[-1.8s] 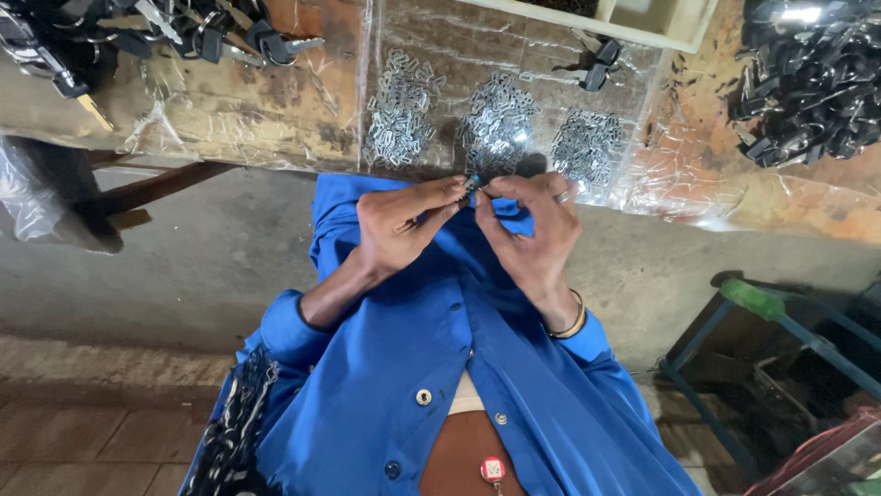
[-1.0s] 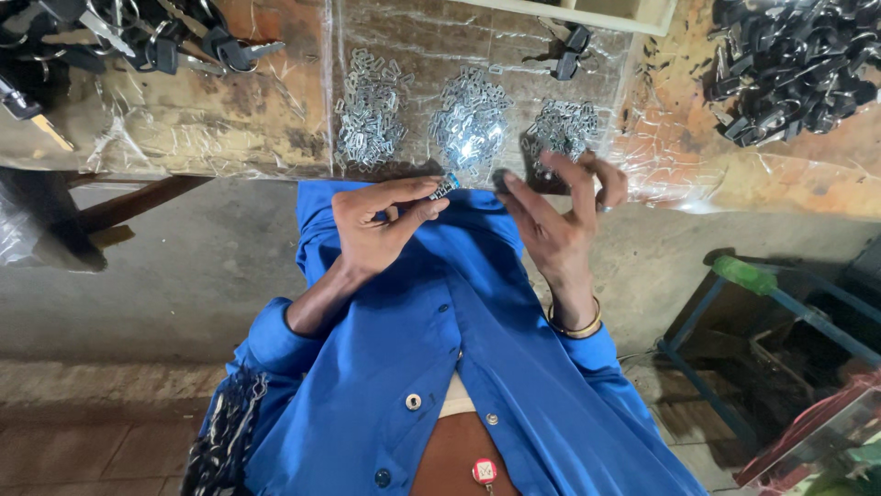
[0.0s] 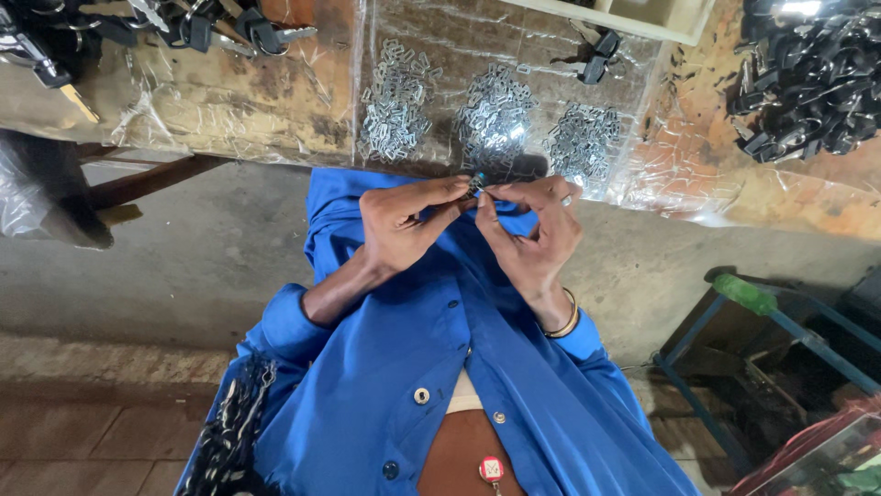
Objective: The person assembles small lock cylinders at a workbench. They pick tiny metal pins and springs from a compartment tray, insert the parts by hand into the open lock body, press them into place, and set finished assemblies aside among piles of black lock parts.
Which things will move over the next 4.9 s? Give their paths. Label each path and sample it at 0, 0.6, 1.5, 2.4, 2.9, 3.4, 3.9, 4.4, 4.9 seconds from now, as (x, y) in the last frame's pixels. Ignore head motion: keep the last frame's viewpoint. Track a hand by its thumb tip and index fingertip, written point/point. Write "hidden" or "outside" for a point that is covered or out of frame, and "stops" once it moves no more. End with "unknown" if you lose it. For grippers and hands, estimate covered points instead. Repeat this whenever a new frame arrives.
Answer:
small lock cylinder with blue cap: (475, 183) (479, 191) (459, 178) (449, 179) (452, 177) (402, 166) (426, 173) (449, 177) (450, 176)
left hand: (457, 202)/(457, 181) (463, 206)/(464, 189) (450, 195)/(444, 176) (438, 196)/(434, 179) (442, 193)/(437, 174) (391, 183)/(385, 168) (412, 190)/(409, 173) (437, 193)/(434, 174) (438, 193)/(433, 175)
right hand: (482, 198)/(506, 188) (484, 201)/(500, 194) (480, 189)/(480, 178) (490, 199)/(499, 194) (459, 188)/(482, 182) (434, 184)/(442, 142) (468, 192)/(472, 187) stops

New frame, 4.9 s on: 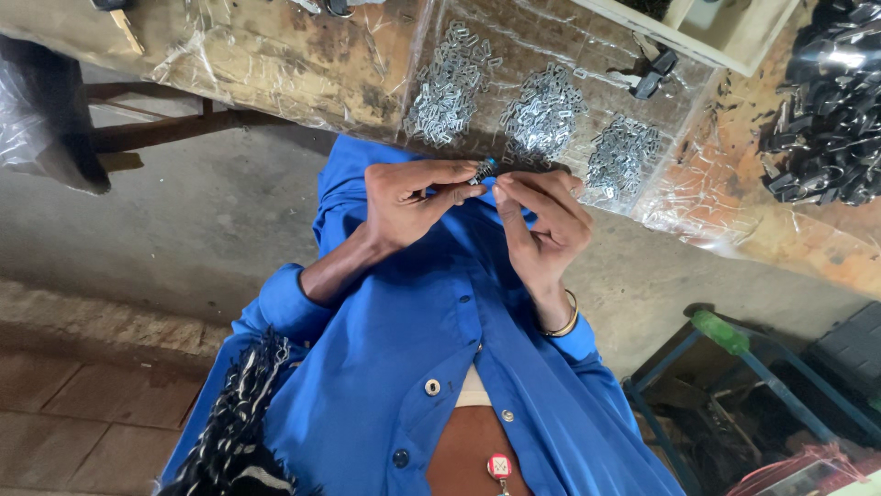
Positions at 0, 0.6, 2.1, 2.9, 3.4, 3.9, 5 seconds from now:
small lock cylinder with blue cap: (483, 171) (487, 175) (499, 195) (501, 179) hidden hidden hidden
black-headed keys on a ring: (651, 73) (651, 73) (651, 73) (563, 186) hidden hidden hidden
black-headed keys on a ring: hidden hidden hidden hidden hidden (813, 9) (638, 74)
left hand: (468, 187)/(467, 167) (465, 192)/(468, 180) (487, 218)/(498, 201) (493, 190)/(498, 167) (470, 252)/(474, 223) (532, 112)/(532, 84) outside
right hand: (498, 189)/(506, 179) (489, 193)/(507, 184) (492, 219)/(513, 197) (534, 188)/(549, 164) (789, 105)/(790, 91) (835, 13)/(854, 3) outside

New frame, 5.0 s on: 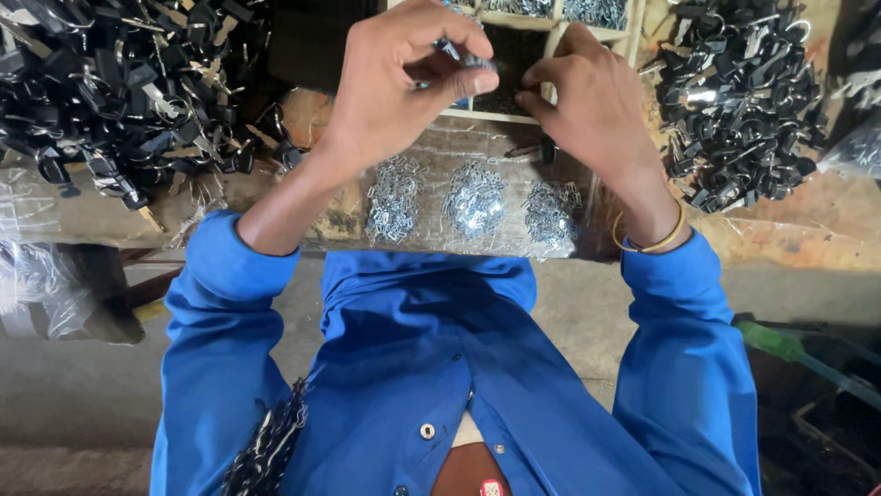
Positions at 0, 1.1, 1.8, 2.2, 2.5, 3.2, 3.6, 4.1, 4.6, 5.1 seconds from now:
small lock cylinder with blue cap: (475, 63) (491, 58) (491, 63) (491, 63) (489, 65) (487, 75) (484, 76) (501, 73) (500, 76) (493, 79)
left hand: (490, 75)/(482, 51) (488, 73)/(482, 51) (490, 76)/(481, 55) (490, 77)/(482, 55) (488, 79)/(481, 58) (490, 84)/(481, 68) (488, 85)/(480, 69) (485, 82)/(488, 55) (488, 83)/(483, 67) (488, 84)/(482, 69)
right hand: (526, 100)/(533, 85) (510, 50)/(508, 42) (508, 54)/(505, 45) (506, 49)/(506, 43) (505, 55)/(505, 45) (499, 70)/(493, 64) (498, 72)/(492, 61) (532, 41)/(531, 32) (515, 63)/(507, 56) (503, 77)/(502, 64)

